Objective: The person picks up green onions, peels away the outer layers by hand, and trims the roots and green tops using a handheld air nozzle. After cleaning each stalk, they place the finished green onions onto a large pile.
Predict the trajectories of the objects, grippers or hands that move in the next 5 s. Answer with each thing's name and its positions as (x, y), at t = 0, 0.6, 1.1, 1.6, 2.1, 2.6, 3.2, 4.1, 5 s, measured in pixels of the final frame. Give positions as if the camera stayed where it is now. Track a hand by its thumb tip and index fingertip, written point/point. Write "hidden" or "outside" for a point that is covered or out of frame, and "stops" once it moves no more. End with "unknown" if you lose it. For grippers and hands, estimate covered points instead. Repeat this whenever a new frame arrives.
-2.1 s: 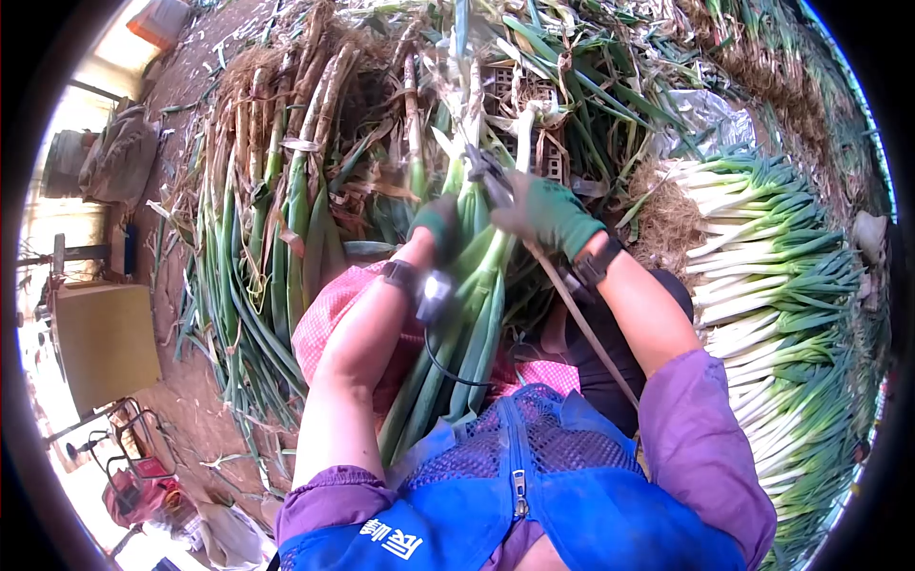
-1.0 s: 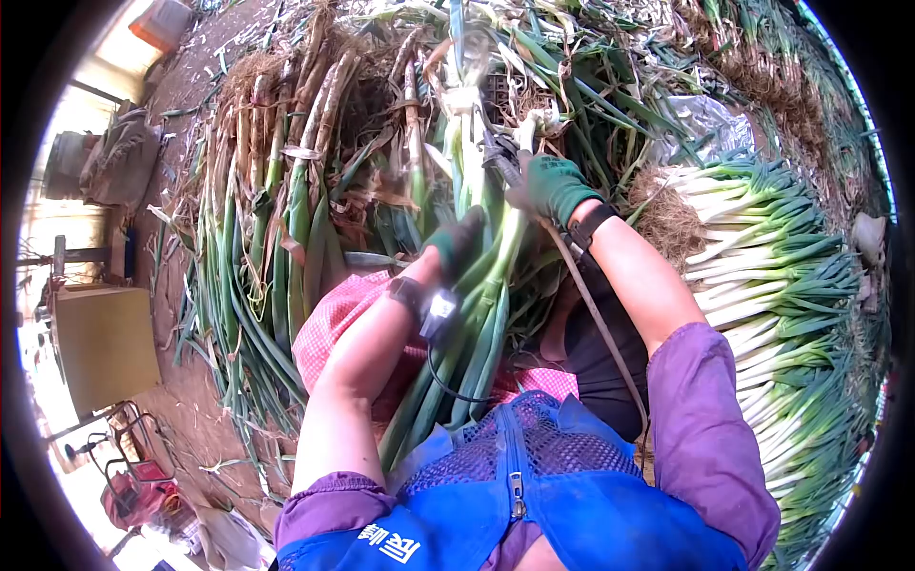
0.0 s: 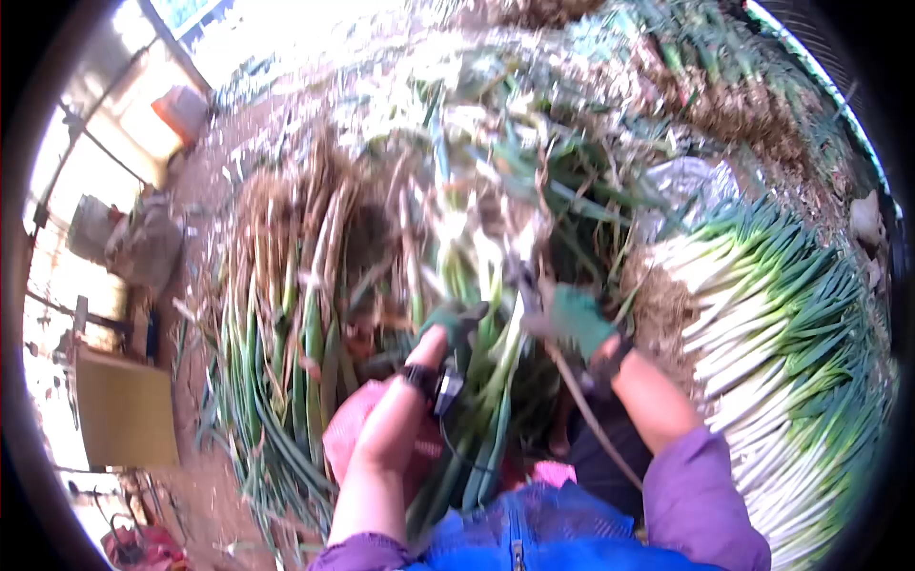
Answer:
air nozzle with hose: (525, 283) (530, 298) (538, 287) (554, 272) (533, 299) (499, 362) (497, 333) (502, 286) (512, 283)
green onion with loose skin: (457, 283) (464, 261) (477, 228) (409, 178) (457, 296) (427, 307) (449, 328) (457, 328) (487, 326)
left hand: (486, 309)/(466, 313) (461, 264)/(465, 261) (488, 236)/(489, 233) (427, 187)/(428, 189) (468, 305)/(468, 304) (432, 306)/(450, 321) (448, 330)/(472, 333) (459, 344)/(458, 334) (427, 327)/(411, 324)
right hand: (526, 319)/(541, 292) (533, 336)/(546, 303) (535, 324)/(556, 294) (551, 305)/(567, 278) (539, 341)/(545, 319) (527, 396)/(519, 370) (505, 358)/(511, 329) (500, 318)/(516, 300) (508, 310)/(529, 295)

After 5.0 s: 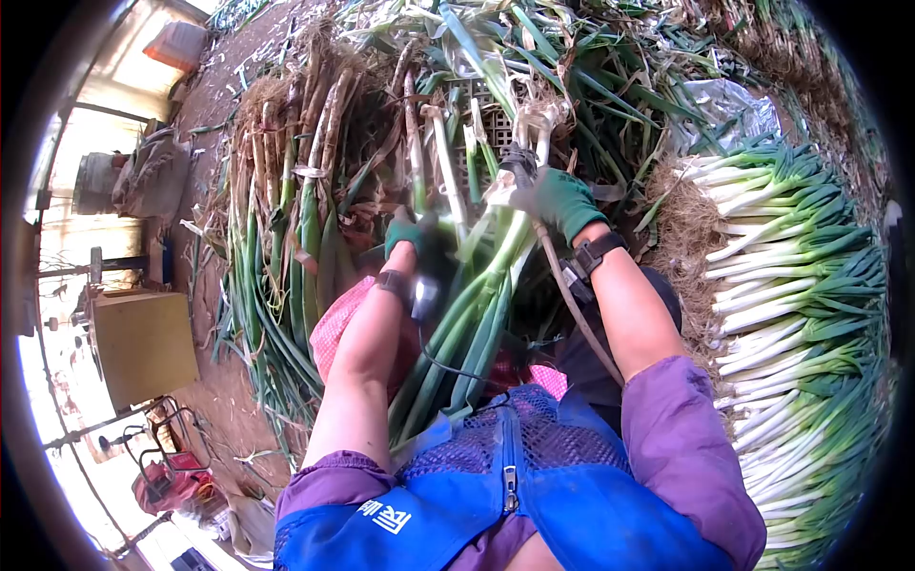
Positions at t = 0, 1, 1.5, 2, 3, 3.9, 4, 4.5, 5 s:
air nozzle with hose: (520, 168) (492, 243) (484, 251) (484, 240) (459, 282) (437, 186) (436, 192) (452, 182) (482, 187)
slender green onion: (417, 186) (443, 189) (431, 188) (433, 191) (410, 204) (411, 195) (412, 187) (438, 210) (448, 209)
left hand: (429, 215)/(414, 213) (452, 212)/(448, 212) (440, 219)/(445, 214) (437, 213)/(438, 205) (413, 217)/(418, 218) (433, 219)/(410, 204) (437, 203)/(417, 188) (474, 237)/(471, 222) (480, 250)/(480, 234)
right hand: (513, 197)/(540, 184) (513, 279)/(514, 253) (513, 288)/(510, 257) (508, 276)/(503, 243) (489, 325)/(491, 289) (446, 217)/(466, 190) (444, 219)/(461, 191) (456, 210)/(477, 188) (468, 223)/(489, 195)

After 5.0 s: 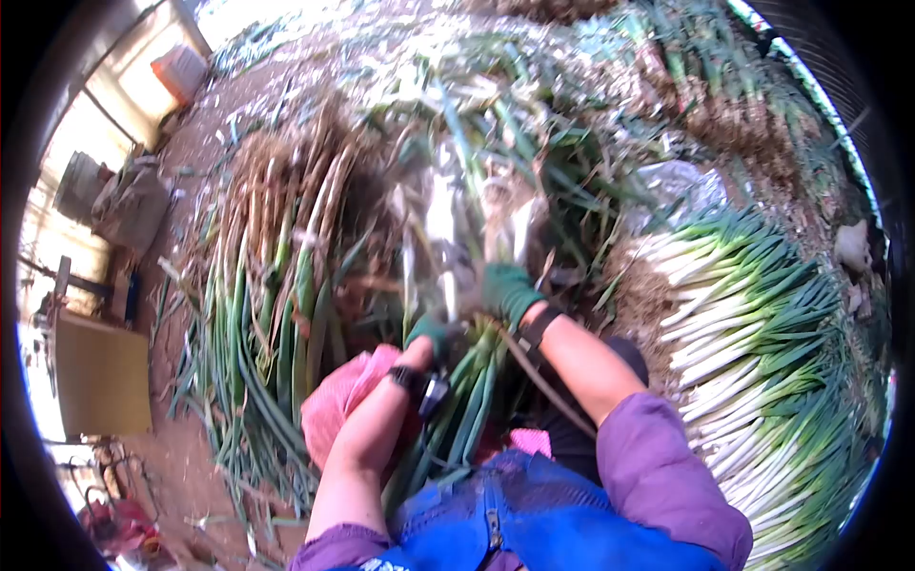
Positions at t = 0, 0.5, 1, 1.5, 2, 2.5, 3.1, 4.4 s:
air nozzle with hose: (473, 268) (482, 294) (471, 311) (481, 309) (469, 316) (464, 335) (461, 271) (443, 291)
slender green onion: (449, 285) (458, 261) (458, 261) (458, 261) hidden hidden hidden hidden
small bunch of green onions: hidden (309, 253) (302, 267) (309, 273) (418, 280) (422, 277) (415, 271) (393, 274)
left hand: (465, 326)/(465, 312) (386, 271)/(375, 262) (315, 286)/(294, 271) (319, 295)/(295, 276) (400, 305)/(386, 292) (413, 296)/(403, 290) (407, 285)/(403, 289) (393, 290)/(391, 295)
right hand: (462, 300)/(478, 276) (490, 330)/(501, 304) (480, 346)/(486, 312) (487, 345)/(496, 313) (478, 351)/(485, 319) (473, 369)/(483, 345) (457, 291)/(472, 286) (453, 314)/(467, 304)

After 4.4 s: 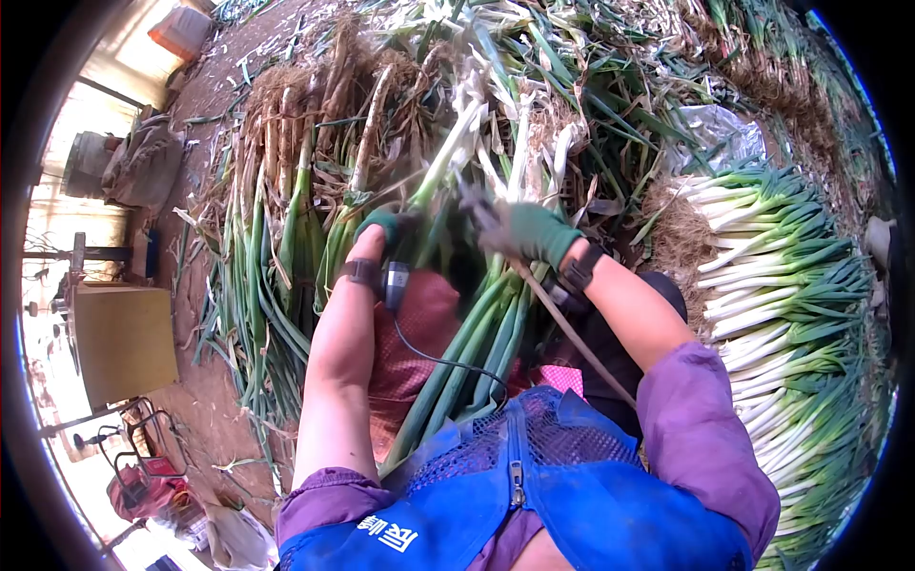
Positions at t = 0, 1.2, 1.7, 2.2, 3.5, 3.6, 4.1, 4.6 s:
air nozzle with hose: (479, 213) (493, 236) (468, 247) (455, 239) (470, 197) (478, 210) (599, 199) hidden
green onion with long thick leaves: (515, 278) (515, 278) (515, 278) (515, 278) (515, 278) (515, 278) (515, 278) (547, 238)
small bunch of green onions: (423, 196) (424, 187) (431, 178) (426, 188) (422, 191) (418, 193) (424, 191) (452, 195)
left hand: (423, 213)/(421, 219) (398, 208)/(392, 204) (399, 188)/(386, 193) (390, 185)/(379, 198) (399, 202)/(389, 210) (389, 198)/(383, 203) (430, 209)/(407, 185) (456, 211)/(435, 197)
right hand: (489, 238)/(504, 228) (502, 274)/(515, 254) (469, 287)/(485, 262) (460, 275)/(476, 252) (476, 224)/(492, 216) (484, 240)/(498, 221) (587, 209)/(608, 203) (538, 207)/(531, 209)

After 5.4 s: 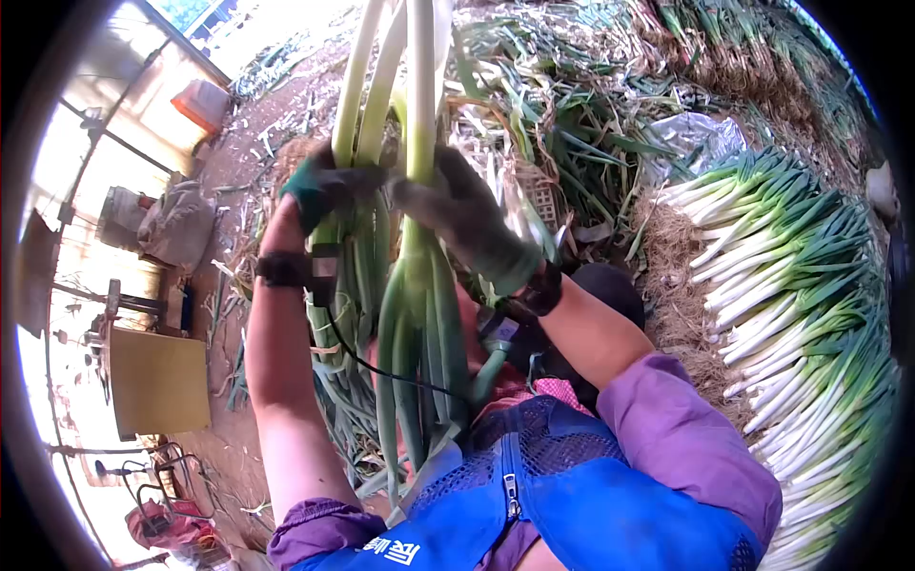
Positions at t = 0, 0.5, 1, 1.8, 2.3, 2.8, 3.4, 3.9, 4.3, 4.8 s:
green onion with long thick leaves: (419, 214) (552, 323) (506, 359) (470, 340) (478, 315) (476, 321) (536, 197) (438, 341) (469, 327) (450, 384)
small bunch of green onions: (355, 164) (415, 222) (404, 253) (390, 270) (358, 271) (408, 283) (478, 190) (362, 268) (407, 282) (407, 298)
left hand: (386, 169)/(384, 150) (391, 204)/(383, 212) (415, 297)/(410, 260) (382, 322)/(368, 303) (321, 312)/(313, 299) (371, 374)/(367, 365) (302, 427)/(297, 426) (326, 272)/(328, 273) (427, 298)/(423, 267) (440, 325)/(431, 295)
right hand: (416, 188)/(414, 168) (494, 188)/(482, 197) (461, 214)/(443, 209) (445, 177)/(429, 167) (457, 161)/(448, 146) (459, 176)/(444, 165) (528, 124)/(506, 124) (412, 231)/(389, 225) (423, 206)/(403, 209) (451, 264)/(434, 196)

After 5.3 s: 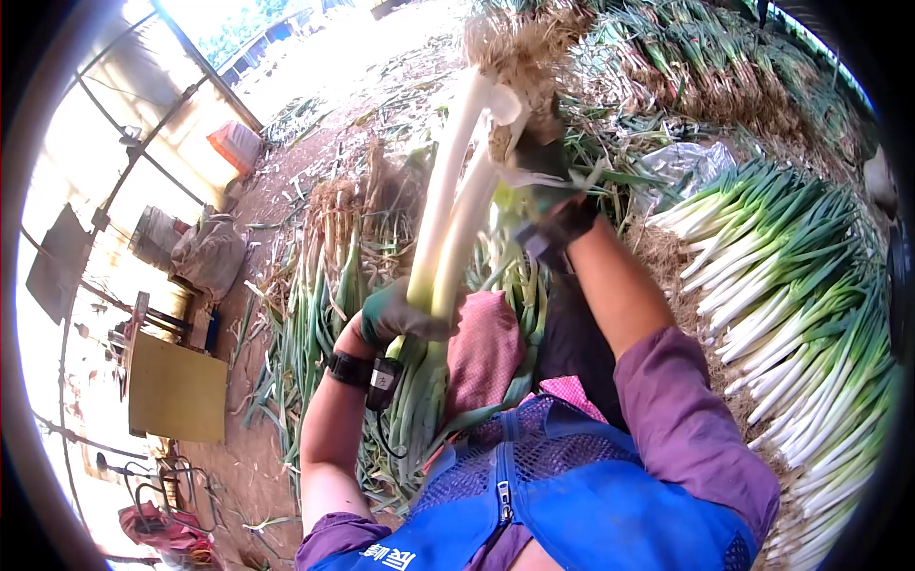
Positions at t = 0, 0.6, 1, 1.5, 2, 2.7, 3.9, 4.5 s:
green onion with long thick leaves: (446, 293) (447, 321) (435, 331) (470, 319) (464, 302) (308, 220) hidden hidden
small bunch of green onions: (432, 293) (438, 318) (434, 331) (470, 315) (463, 298) (299, 223) (574, 345) (816, 269)
peeled outer onion leaves: (518, 178) (548, 218) (610, 176) (570, 220) (641, 192) (579, 182) hidden hidden
left hand: (449, 336)/(460, 297) (451, 338)/(455, 323) (450, 360)/(444, 334) (480, 340)/(456, 319) (472, 324)/(451, 301) (319, 237)/(323, 225) (518, 331)/(553, 318) (658, 219)/(663, 206)
right hand: (487, 147)/(494, 135) (502, 221)/(500, 193) (603, 117)/(606, 120) (533, 201)/(556, 191) (658, 131)/(665, 133) (575, 128)/(569, 108) (610, 381)/(606, 349) (801, 256)/(810, 269)

